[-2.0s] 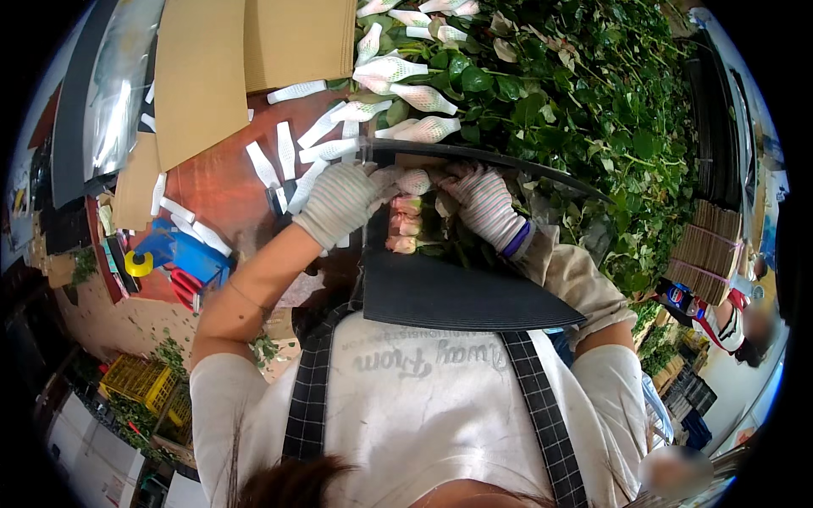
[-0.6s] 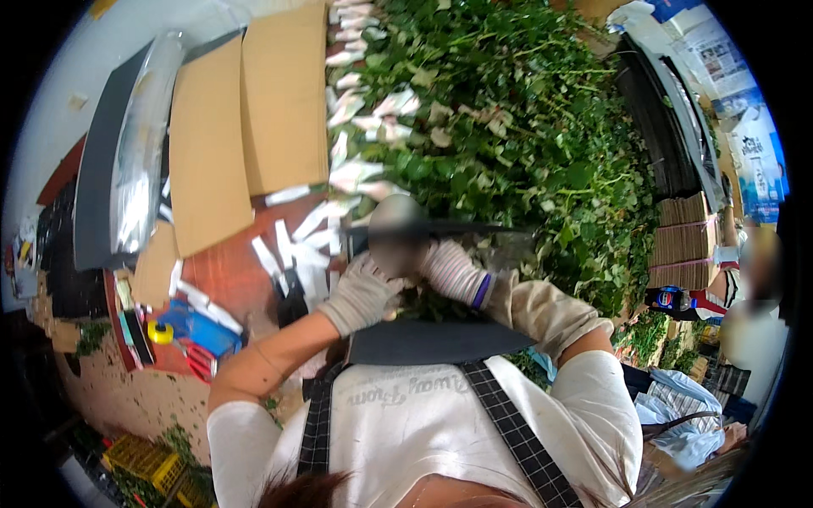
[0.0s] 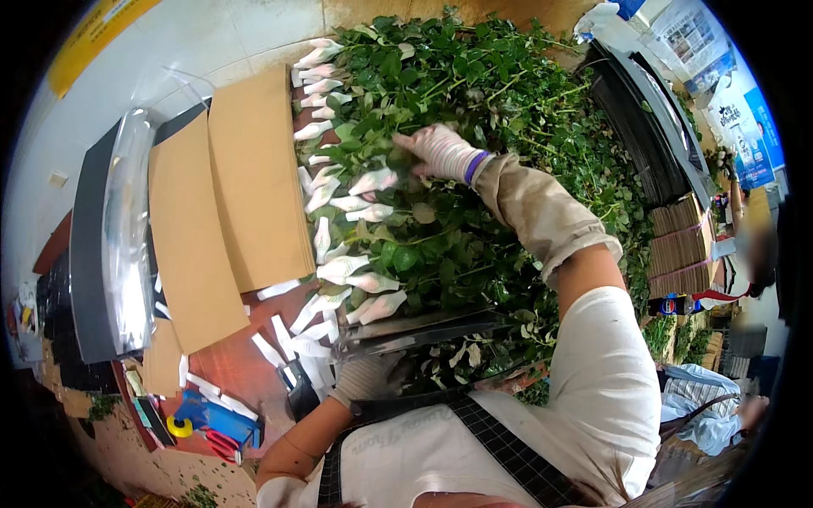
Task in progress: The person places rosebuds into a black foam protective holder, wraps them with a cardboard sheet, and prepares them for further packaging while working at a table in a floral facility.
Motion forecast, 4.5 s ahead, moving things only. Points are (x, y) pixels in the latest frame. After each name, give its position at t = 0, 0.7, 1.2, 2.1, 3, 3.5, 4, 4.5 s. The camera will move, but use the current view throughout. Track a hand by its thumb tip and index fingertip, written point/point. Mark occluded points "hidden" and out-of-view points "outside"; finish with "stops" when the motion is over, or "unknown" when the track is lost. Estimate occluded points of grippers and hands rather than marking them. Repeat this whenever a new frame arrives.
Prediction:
pink rose with leafy stem: hidden hidden hidden hidden hidden (618, 439) outside (428, 375)
white mesh bud sleeve: hidden hidden hidden hidden hidden (549, 378) (554, 406) (425, 345)
pair of net-sleeved roses: (371, 183) (393, 174) (615, 62) (389, 227) hidden hidden hidden hidden
left hand: (405, 375)/(408, 341) (410, 377)/(412, 348) (404, 373)/(404, 343) (323, 405)/(335, 396) (352, 180)/(338, 185) (378, 415)/(390, 323) (330, 410)/(343, 394) (398, 360)/(398, 330)
right hand: (422, 161)/(407, 140) (423, 153)/(413, 147) (605, 63)/(607, 47) (467, 188)/(451, 175) (747, 168)/(748, 171) (609, 324)/(611, 316) (626, 367)/(601, 369) (477, 337)/(441, 325)

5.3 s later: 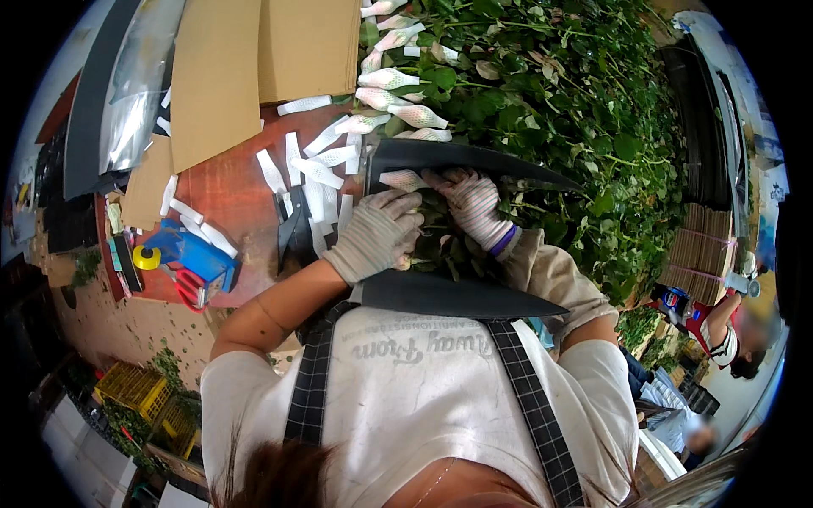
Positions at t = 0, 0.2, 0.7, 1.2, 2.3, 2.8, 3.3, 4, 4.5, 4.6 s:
black ribbed sheet with tan backing: (216, 74) (216, 74) (216, 74) (216, 74) (216, 74) (216, 74) (216, 74) (216, 74) outside outside
left hand: (411, 233)/(417, 214) (382, 192)/(383, 176) (372, 169)/(364, 162) (409, 221)/(416, 197) (400, 207)/(407, 184) (332, 154)/(327, 172) (393, 219)/(405, 204) (264, 119)/(250, 90) (251, 87)/(252, 56) (302, 100)/(313, 69)
right hand: (451, 188)/(423, 170) (447, 189)/(421, 173) (448, 185)/(420, 166) (454, 183)/(417, 160) (594, 250)/(602, 230) (590, 211)/(581, 216) (432, 246)/(443, 239) (470, 239)/(463, 214) (502, 233)/(494, 205) (496, 232)/(487, 206)

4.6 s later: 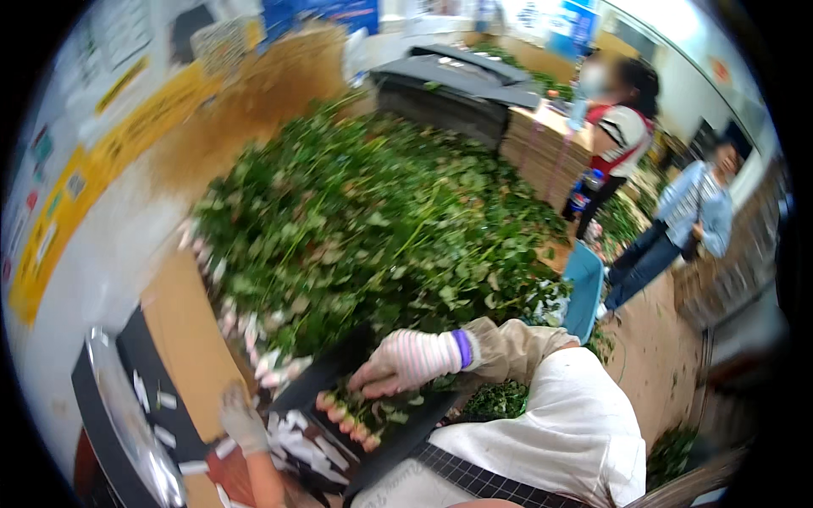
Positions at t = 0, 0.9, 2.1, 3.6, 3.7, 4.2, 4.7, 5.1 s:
black ribbed sheet with tan backing: (184, 349) (156, 401) (329, 373) (325, 348) (325, 351) (328, 342) (321, 360) (321, 360)
small brown cardboard rectangle: hidden hidden outside (224, 478) (232, 482) (260, 502) (230, 499) (347, 428)
left hand: (246, 408)/(233, 387) (124, 431)/(115, 424) (365, 435)/(368, 436) (254, 453)/(217, 468) (260, 455)/(226, 466) (242, 468)/(246, 473) (248, 503)/(243, 492) (357, 424)/(353, 425)
right hand: (374, 394)/(360, 385) (346, 373)/(328, 364) (388, 436)/(342, 425) (381, 405)/(348, 402) (383, 403)/(348, 403) (374, 393)/(346, 390) (376, 416)/(339, 404) (377, 401)/(358, 397)

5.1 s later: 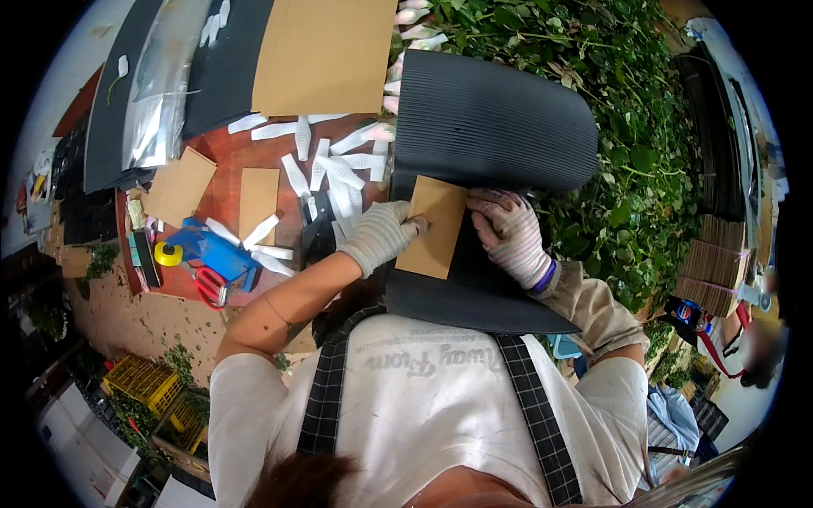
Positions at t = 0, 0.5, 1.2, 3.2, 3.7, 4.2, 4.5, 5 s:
small brown cardboard rectangle: (432, 227) (431, 220) (430, 213) (431, 209) (434, 206) (427, 214) (429, 220) (439, 222)
left hand: (423, 223)/(414, 217) (406, 227)/(388, 216) (402, 225)/(394, 225) (426, 210)/(416, 205) (428, 205)/(417, 201) (424, 209)/(414, 204) (426, 218)/(417, 211) (399, 219)/(385, 209)
right hand: (470, 227)/(462, 206) (429, 267)/(424, 196) (432, 262)/(426, 195) (456, 204)/(446, 171) (465, 202)/(448, 168) (464, 224)/(442, 176) (460, 233)/(444, 182) (443, 264)/(433, 198)

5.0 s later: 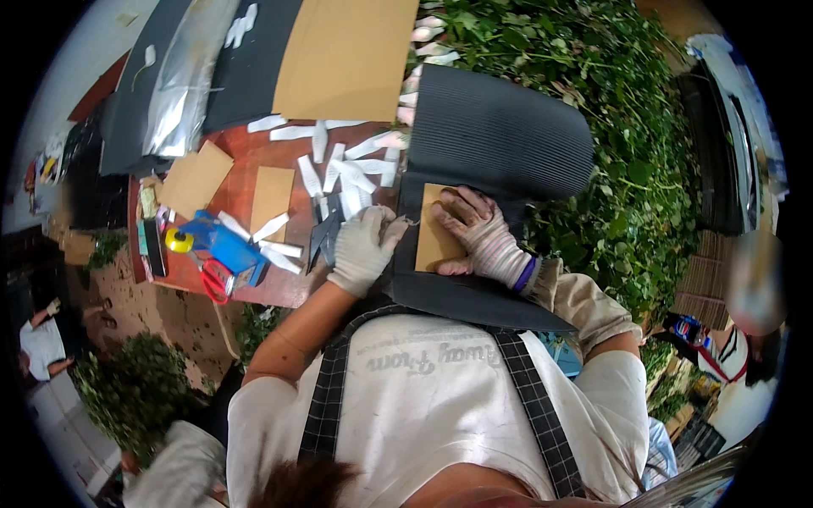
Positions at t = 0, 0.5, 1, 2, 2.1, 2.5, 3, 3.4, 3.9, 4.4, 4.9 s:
net-sleeved pink rose: hidden hidden (430, 59) hidden outside hidden hidden hidden hidden hidden hidden
net-sleeved pink rose: hidden hidden hidden (623, 225) (623, 225) (623, 225) (623, 225) (623, 225) (755, 159) outside hidden
left hand: (403, 228)/(390, 218) (435, 274)/(455, 220) (442, 276)/(455, 224) (441, 266)/(455, 209) (436, 263)/(450, 208) (435, 269)/(451, 211) (432, 270)/(452, 216) (434, 270)/(450, 214) (435, 270)/(452, 214) (446, 268)/(459, 221) (447, 272)/(458, 215)
right hand: (444, 272)/(436, 208) (560, 119)/(545, 92) (474, 68)/(465, 69) unknown

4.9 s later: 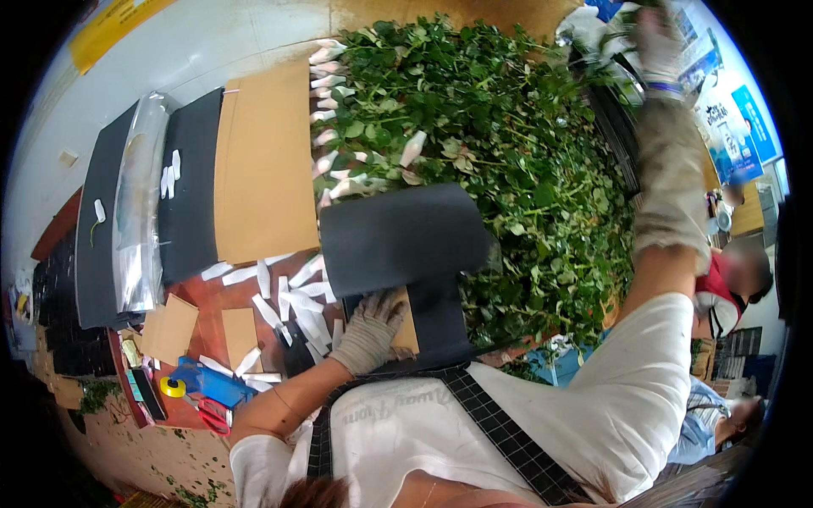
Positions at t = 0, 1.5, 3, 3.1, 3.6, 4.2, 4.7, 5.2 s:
pink rose with leafy stem: hidden hidden (416, 310) (408, 324) (390, 358) (398, 350) hidden hidden
net-sleeved pink rose: hidden hidden hidden hidden hidden (390, 128) (476, 59) (422, 180)
left hand: (410, 354)/(403, 303) (387, 320)/(389, 299) (403, 331)/(400, 311) (415, 341)/(417, 300) (334, 353)/(325, 340) (394, 371)/(403, 354) (394, 362)/(401, 348) (392, 360)/(397, 340)

